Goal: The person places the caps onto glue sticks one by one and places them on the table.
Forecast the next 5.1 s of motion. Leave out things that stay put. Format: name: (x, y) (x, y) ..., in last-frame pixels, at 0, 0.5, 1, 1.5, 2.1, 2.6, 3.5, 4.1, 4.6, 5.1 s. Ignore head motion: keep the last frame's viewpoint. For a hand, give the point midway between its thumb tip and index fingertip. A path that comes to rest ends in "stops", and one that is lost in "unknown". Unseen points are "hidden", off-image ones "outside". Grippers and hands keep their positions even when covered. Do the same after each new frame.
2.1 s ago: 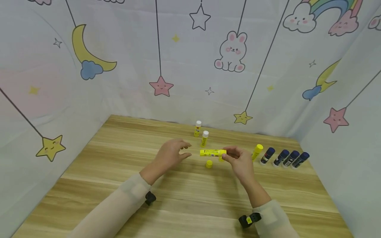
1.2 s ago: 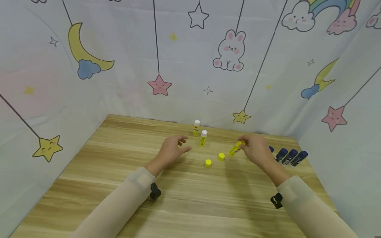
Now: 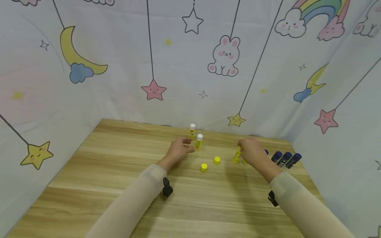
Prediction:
yellow glue stick: (199, 142) (198, 142) (199, 141) (199, 141) (199, 140) (196, 140) (186, 140) (183, 143) (182, 145) (181, 149)
left hand: (191, 144) (195, 142) (196, 142) (197, 141) (196, 141) (194, 141) (185, 142) (181, 144) (179, 147) (179, 150)
right hand: (236, 146) (237, 146) (238, 146) (236, 148) (234, 149) (230, 150) (217, 154) (213, 157) (211, 158) (208, 157)

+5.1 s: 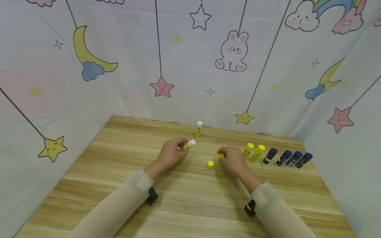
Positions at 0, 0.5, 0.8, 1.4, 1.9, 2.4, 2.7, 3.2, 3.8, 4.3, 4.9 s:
yellow glue stick: (188, 146) (185, 148) (185, 149) (184, 148) (185, 148) (187, 150) (190, 152) (191, 153) (193, 154) (193, 154) (194, 157)
yellow glue stick cap: (220, 156) (219, 154) (217, 155) (211, 154) (210, 154) (207, 153) (204, 154) (202, 154) (202, 154) (201, 155) (203, 157)
left hand: (186, 147) (183, 149) (183, 149) (181, 149) (181, 148) (183, 150) (185, 152) (187, 154) (189, 154) (188, 155) (190, 157)
right hand: (215, 155) (215, 152) (212, 153) (208, 154) (207, 152) (204, 152) (201, 153) (199, 153) stops

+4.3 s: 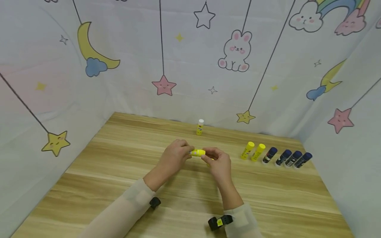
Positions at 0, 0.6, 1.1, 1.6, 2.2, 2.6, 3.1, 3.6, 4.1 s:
yellow glue stick: (194, 152) (196, 154) (195, 154) (197, 154) (207, 150) (224, 148) (232, 150) (235, 150) (236, 150)
yellow glue stick cap: (202, 153) (204, 155) (204, 154) (206, 154) (219, 149) (233, 143) (236, 143) stops
left hand: (190, 153) (191, 155) (191, 154) (192, 155) (188, 149) (185, 143) (181, 139) (180, 135) (184, 131)
right hand: (198, 152) (200, 154) (200, 153) (202, 153) (215, 148) (228, 142) (231, 142) (233, 141) (234, 141)

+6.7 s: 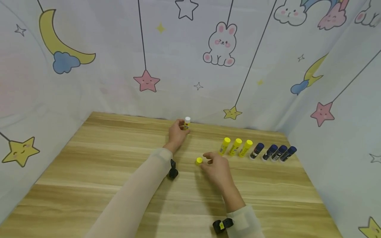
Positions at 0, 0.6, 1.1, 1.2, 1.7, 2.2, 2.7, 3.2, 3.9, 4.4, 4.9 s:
yellow glue stick: (186, 124) (187, 124) (187, 124) (187, 125) (188, 124) (187, 125) (183, 127) (178, 129) (177, 141) (176, 145) (177, 148)
yellow glue stick cap: (199, 161) (200, 160) (200, 160) (199, 160) (199, 161) (201, 162) (204, 160) (205, 156) (204, 150) (199, 149) (194, 149)
left hand: (184, 126) (185, 125) (186, 125) (186, 125) (186, 125) (184, 127) (181, 128) (175, 131) (174, 142) (171, 146) (173, 147)
right hand: (198, 159) (194, 159) (194, 159) (194, 159) (193, 160) (196, 161) (199, 159) (201, 154) (200, 149) (196, 149) (190, 148)

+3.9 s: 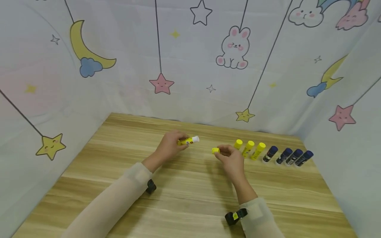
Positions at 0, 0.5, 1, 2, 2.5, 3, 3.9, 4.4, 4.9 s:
yellow glue stick: (189, 141) (188, 144) (190, 147) (191, 151) (192, 151) (194, 151) (197, 154) stops
yellow glue stick cap: (215, 151) (211, 149) (205, 149) (203, 152) (203, 152) (203, 152) (204, 155) (205, 153) (207, 153)
left hand: (186, 142) (183, 145) (185, 147) (186, 150) (188, 150) (189, 150) (190, 153) stops
right hand: (212, 149) (208, 149) (202, 149) (200, 150) (199, 151) (199, 151) (200, 154) (201, 152) (203, 151)

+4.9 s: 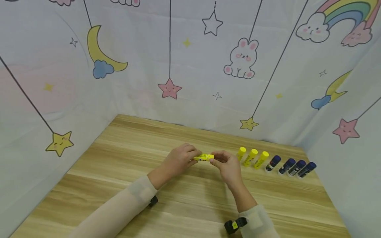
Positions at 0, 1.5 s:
yellow glue stick: (202, 157) (225, 154)
yellow glue stick cap: (211, 157) (229, 147)
left hand: (196, 157) (187, 152)
right hand: (207, 156) (224, 147)

